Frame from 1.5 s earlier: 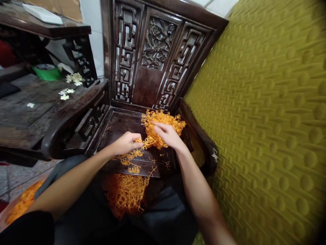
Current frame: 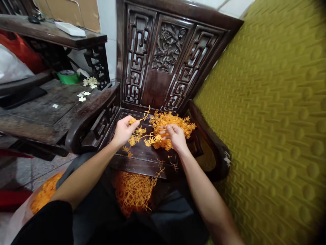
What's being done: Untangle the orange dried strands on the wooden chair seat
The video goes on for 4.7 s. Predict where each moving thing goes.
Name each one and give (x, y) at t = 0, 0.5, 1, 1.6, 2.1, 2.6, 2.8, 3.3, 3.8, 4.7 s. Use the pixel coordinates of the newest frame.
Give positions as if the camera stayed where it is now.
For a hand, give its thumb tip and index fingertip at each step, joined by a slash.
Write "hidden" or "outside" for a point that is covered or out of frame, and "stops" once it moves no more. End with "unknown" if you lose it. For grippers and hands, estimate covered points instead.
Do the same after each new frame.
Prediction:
orange branching sprig: (139, 133) (146, 139) (143, 138) (142, 142) (135, 130) (135, 133) (131, 125) (147, 139) (139, 134) (129, 130)
left hand: (140, 122)/(133, 127) (147, 134)/(144, 138) (149, 128)/(146, 130) (147, 132)/(146, 134) (138, 122)/(135, 126) (133, 120)/(132, 123) (133, 114)/(130, 117) (149, 133)/(144, 130) (143, 127)/(128, 124) (129, 123)/(116, 118)
right hand: (167, 123)/(165, 127) (156, 130)/(157, 134) (162, 128)/(160, 129) (150, 135)/(151, 134) (154, 130)/(153, 135) (149, 140)/(150, 149) (155, 138)/(149, 135) (156, 132)/(156, 124) (187, 124)/(191, 128) (191, 121)/(190, 127)

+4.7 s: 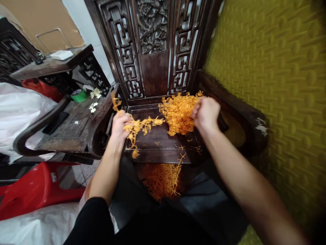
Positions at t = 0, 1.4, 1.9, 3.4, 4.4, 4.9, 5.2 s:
orange branching sprig: (134, 127) (120, 122) (131, 125) (139, 130) (145, 127) (131, 119) (136, 124)
left hand: (132, 121)/(120, 120) (115, 115)/(104, 118) (128, 117)/(116, 120) (136, 109)/(137, 116) (143, 118)/(143, 118) (122, 109)/(123, 112) (132, 107)/(133, 114)
right hand: (198, 98)/(200, 105) (171, 125)/(173, 129) (160, 120)/(153, 122) (154, 132)/(151, 128) (166, 128)/(170, 128) (181, 118)/(184, 121) (169, 122)/(166, 119)

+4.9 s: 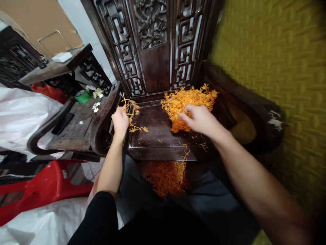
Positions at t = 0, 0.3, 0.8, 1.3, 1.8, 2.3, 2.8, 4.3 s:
orange branching sprig: (131, 116) (136, 121) (137, 122) (132, 120) (141, 128) (146, 126) (122, 114) (126, 116)
handful of small orange florets: hidden (170, 117) (173, 122) (184, 116) (172, 121) (161, 126) hidden (198, 115)
left hand: (121, 106)/(123, 109) (131, 104)/(132, 111) (133, 105)/(134, 112) (121, 104)/(124, 111) (140, 110)/(142, 116) (143, 112)/(145, 117) (114, 108)/(118, 109) (116, 106)/(119, 110)
right hand: (182, 112)/(186, 115) (169, 118)/(166, 114) (166, 109)/(166, 118) (179, 105)/(178, 105) (150, 130)/(151, 134) (151, 127)/(147, 122) (171, 119)/(175, 126) (181, 109)/(182, 116)

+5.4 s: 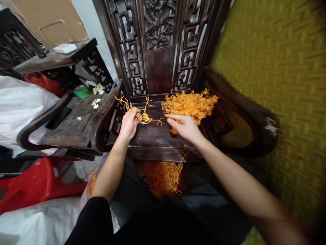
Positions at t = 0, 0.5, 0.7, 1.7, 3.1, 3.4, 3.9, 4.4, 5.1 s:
orange branching sprig: (141, 115) (154, 120) (140, 116) (148, 129) hidden hidden hidden hidden hidden
orange branching sprig: hidden hidden hidden hidden hidden hidden hidden outside (144, 118)
handful of small orange florets: hidden hidden (215, 104) (212, 106) (232, 101) (229, 105) hidden hidden hidden
left hand: (138, 106)/(139, 112) (157, 123)/(153, 120) (144, 118)/(140, 117) (147, 131)/(144, 129) unknown
right hand: (168, 121)/(163, 118) (167, 119)/(167, 122) (204, 97)/(204, 104) (211, 93)/(213, 97) (234, 84)/(230, 83) (231, 85)/(217, 97) (186, 104)/(198, 86) (188, 120)/(188, 121) (168, 118)/(171, 122)

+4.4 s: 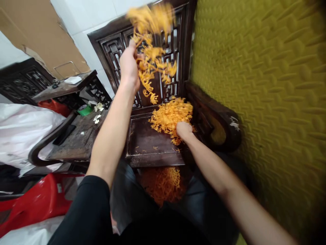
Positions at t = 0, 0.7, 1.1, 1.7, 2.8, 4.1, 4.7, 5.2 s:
orange branching sprig: (150, 51) (138, 128) (130, 130) (141, 137) (153, 139) (136, 151) (122, 145) (133, 145)
handful of small orange florets: hidden hidden hidden (151, 127) (170, 121) (157, 139) (172, 127) (159, 137)
left hand: (139, 43)/(144, 56) (132, 121)/(133, 120) (128, 121)/(129, 124) (142, 129)/(147, 133) (151, 140)/(150, 143) (146, 138)/(143, 145) (126, 126)/(126, 134) (137, 126)/(138, 134)
right hand: (178, 127)/(178, 127) (158, 126)/(162, 130) (146, 128)/(148, 135) (145, 115)/(146, 121) (165, 109)/(169, 114) (148, 132)/(152, 138) (163, 117)/(163, 120) (149, 126)/(148, 125)

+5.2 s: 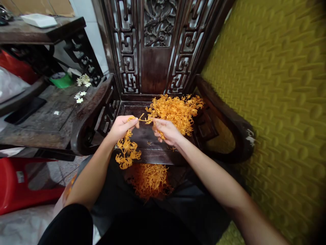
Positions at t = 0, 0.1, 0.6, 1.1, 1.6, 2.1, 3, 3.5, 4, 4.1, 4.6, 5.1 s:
orange branching sprig: (128, 142) (129, 143) (129, 144) (139, 143) (146, 126) (137, 122) (128, 123) (124, 121) (130, 112) (129, 109) (137, 114) (122, 119)
handful of small orange florets: (161, 135) (158, 137) (173, 127) (193, 113) (180, 123) (170, 130) (162, 128) (153, 141) (142, 157) (140, 161) hidden hidden
left hand: (139, 119)/(137, 128) (142, 119)/(140, 128) (138, 119)/(137, 126) (148, 126)/(144, 134) (141, 116)/(138, 115) (130, 113)/(128, 111) (125, 106)/(125, 107) (119, 104)/(120, 105) (127, 104)/(128, 103) (132, 103)/(135, 104) (149, 110)/(146, 113) (130, 112)/(128, 115)
right hand: (154, 121)/(149, 118) (149, 124)/(145, 121) (163, 119)/(159, 117) (197, 101)/(192, 106) (174, 112)/(171, 111) (161, 117)/(159, 118) (159, 112)/(156, 120) (159, 159)/(163, 157) (142, 155)/(145, 156) (132, 167)/(136, 167) (62, 202)/(69, 192) (110, 124)/(104, 106)

